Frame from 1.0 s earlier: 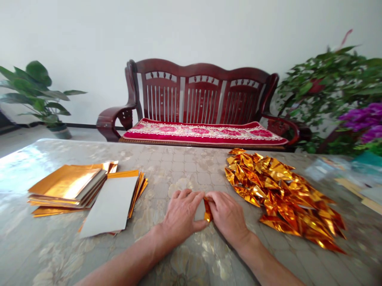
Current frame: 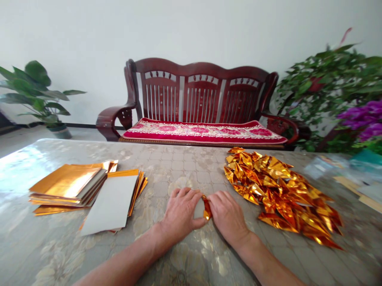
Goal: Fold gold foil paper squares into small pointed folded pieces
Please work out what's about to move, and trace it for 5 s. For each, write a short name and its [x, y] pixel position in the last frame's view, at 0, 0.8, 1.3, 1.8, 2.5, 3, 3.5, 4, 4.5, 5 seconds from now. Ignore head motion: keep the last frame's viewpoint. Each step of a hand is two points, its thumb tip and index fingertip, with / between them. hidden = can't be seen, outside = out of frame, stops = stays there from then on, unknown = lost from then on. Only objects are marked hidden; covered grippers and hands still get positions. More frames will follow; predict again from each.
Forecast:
small folded gold foil paper: [207, 208] [207, 209] [206, 208] [206, 207] [206, 207] [206, 207] [206, 207] [205, 208] [205, 202] [203, 199]
left hand: [207, 217]/[206, 197] [206, 218]/[205, 197] [206, 218]/[206, 198] [206, 220]/[206, 201] [204, 221]/[203, 209] [205, 219]/[202, 210] [207, 219]/[207, 208] [202, 212]/[206, 208] [205, 224]/[205, 224] [197, 207]/[200, 207]
right hand: [211, 200]/[209, 205] [211, 201]/[209, 208] [211, 202]/[209, 209] [216, 201]/[207, 204] [208, 198]/[202, 201] [207, 197]/[201, 199] [204, 199]/[198, 193] [211, 200]/[201, 201] [214, 200]/[206, 202] [210, 200]/[206, 203]

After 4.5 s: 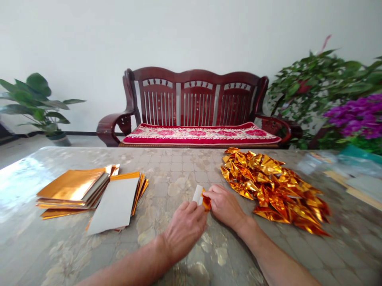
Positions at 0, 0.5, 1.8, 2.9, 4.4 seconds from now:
small folded gold foil paper: [203, 199] [201, 197] [200, 202] [202, 206] [194, 204]
left hand: [204, 220]/[203, 219] [195, 205]/[198, 204] [192, 203]/[190, 196] [194, 210]/[194, 211] [185, 198]/[184, 204]
right hand: [211, 197]/[204, 200] [208, 197]/[205, 201] [210, 200]/[201, 184] [208, 198]/[207, 203] [205, 204]/[200, 204]

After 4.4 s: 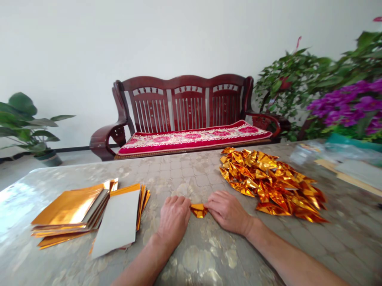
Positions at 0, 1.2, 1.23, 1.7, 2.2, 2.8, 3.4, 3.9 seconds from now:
small folded gold foil paper: [199, 210] [200, 210] [200, 209] [200, 209] [201, 205] [201, 203] [200, 204] [199, 199]
left hand: [188, 205]/[188, 211] [190, 204]/[188, 208] [189, 204]/[188, 208] [189, 203]/[189, 198] [204, 221]/[209, 213] [203, 222]/[208, 216] [199, 230]/[209, 216] [194, 217]/[207, 207]
right hand: [209, 208]/[204, 209] [207, 204]/[206, 204] [207, 204]/[206, 204] [207, 203]/[206, 204] [208, 201]/[207, 205] [210, 192]/[206, 190] [210, 201]/[206, 203] [207, 197]/[201, 197]

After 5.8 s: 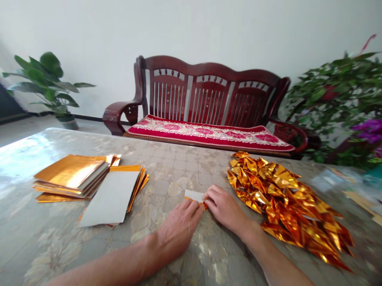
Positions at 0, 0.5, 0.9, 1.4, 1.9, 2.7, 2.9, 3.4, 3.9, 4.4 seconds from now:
left hand: [191, 222]/[204, 213] [193, 219]/[203, 213] [195, 218]/[204, 213] [194, 217]/[204, 211] [195, 218]/[205, 212] [191, 201]/[199, 192] [195, 202]/[199, 200] [197, 201]/[198, 201] [195, 201]/[192, 203] [195, 199]/[192, 203]
right hand: [207, 199]/[206, 203] [208, 201]/[205, 207] [209, 203]/[205, 210] [215, 199]/[205, 201] [210, 197]/[208, 193] [209, 201]/[202, 203] [210, 201]/[204, 205] [210, 203]/[205, 206] [207, 202]/[204, 205] [205, 202]/[208, 207]

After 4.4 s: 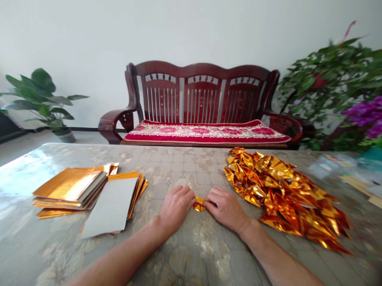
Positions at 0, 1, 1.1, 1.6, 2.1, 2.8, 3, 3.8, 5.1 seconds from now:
small folded gold foil paper: [199, 204] [198, 202] [199, 201] [199, 200] [198, 197] [197, 195] [196, 195] [197, 202] [198, 196]
left hand: [194, 199]/[192, 204] [190, 199]/[189, 198] [191, 198]/[189, 197] [193, 201]/[196, 201] [191, 198]/[193, 197] [190, 192]/[189, 191] [188, 191]/[190, 191] [194, 201]/[197, 202] [193, 206]/[199, 206]
right hand: [205, 201]/[208, 206] [204, 205]/[207, 205] [204, 204]/[207, 206] [208, 197]/[208, 204] [204, 199]/[203, 198] [206, 196]/[206, 199] [205, 197]/[204, 200] [202, 201]/[199, 202] [203, 200]/[199, 202]

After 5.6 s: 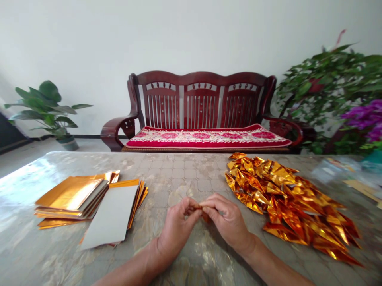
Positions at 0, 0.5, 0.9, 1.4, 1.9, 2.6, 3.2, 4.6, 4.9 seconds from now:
left hand: [201, 210]/[199, 213] [200, 204]/[195, 207] [197, 202]/[196, 205] [200, 208]/[198, 207] [197, 204]/[199, 207] [202, 211]/[201, 210] [192, 199]/[196, 199] [192, 201]/[198, 206] [192, 201]/[196, 206]
right hand: [204, 205]/[199, 208] [203, 205]/[201, 211] [204, 208]/[202, 209] [206, 204]/[204, 209] [203, 206]/[198, 201] [209, 192]/[210, 195] [203, 200]/[205, 210] [205, 205]/[201, 205] [204, 205]/[201, 205]

